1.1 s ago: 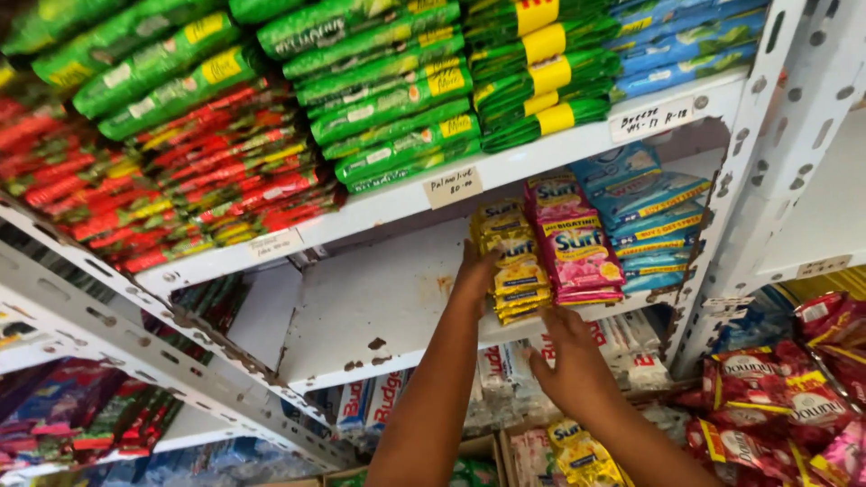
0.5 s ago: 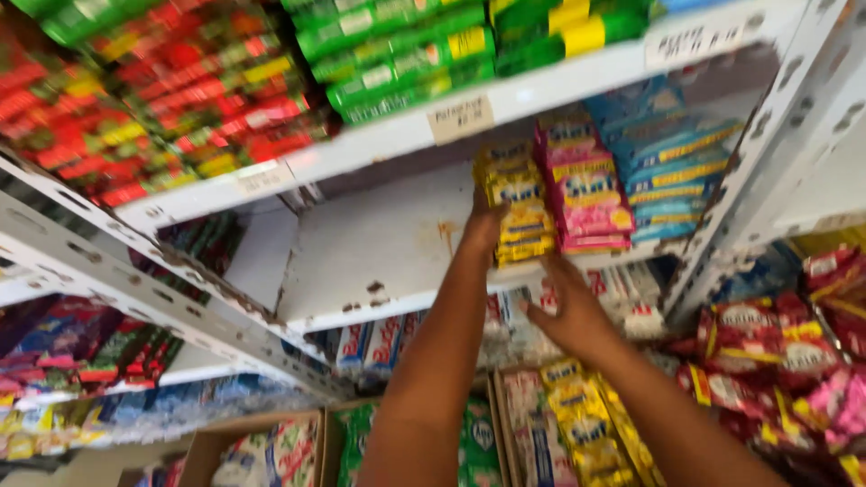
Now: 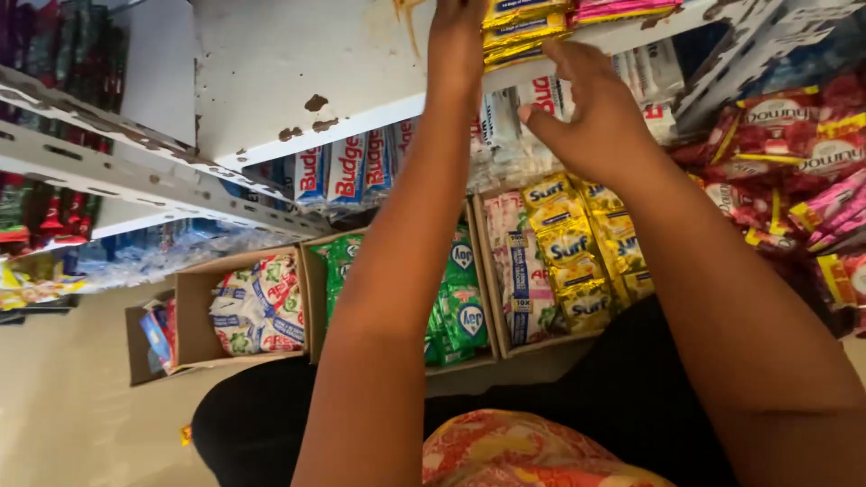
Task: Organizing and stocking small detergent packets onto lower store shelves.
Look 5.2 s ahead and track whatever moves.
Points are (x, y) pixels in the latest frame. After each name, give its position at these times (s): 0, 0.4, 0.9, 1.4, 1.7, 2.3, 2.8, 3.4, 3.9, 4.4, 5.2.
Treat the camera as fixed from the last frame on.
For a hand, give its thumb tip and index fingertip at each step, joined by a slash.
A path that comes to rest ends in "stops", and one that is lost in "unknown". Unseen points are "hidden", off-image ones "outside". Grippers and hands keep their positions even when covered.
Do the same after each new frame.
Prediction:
strip of yellow Surf detergent sachets: (567, 252) (567, 252) (591, 264) (502, 230) (514, 195) (453, 231) (391, 284) outside outside outside (348, 372)
left hand: outside (548, 219)/(537, 216) (583, 221)/(578, 217) (551, 196)/(558, 149) (523, 246)/(509, 179) (484, 233)/(451, 180) (476, 232)/(427, 166) (374, 206)/(436, 164) (309, 227)/(355, 178) (453, 224)/(442, 199) (356, 204)/(367, 185)
right hand: (529, 110)/(553, 40) (557, 141)/(562, 79) (558, 180)/(554, 128) (527, 183)/(534, 92) (524, 152)/(524, 112) (519, 194)/(481, 128) (553, 191)/(487, 118) (481, 219)/(467, 197) (498, 331)/(404, 256) (463, 210)/(456, 177) (550, 124)/(546, 99)

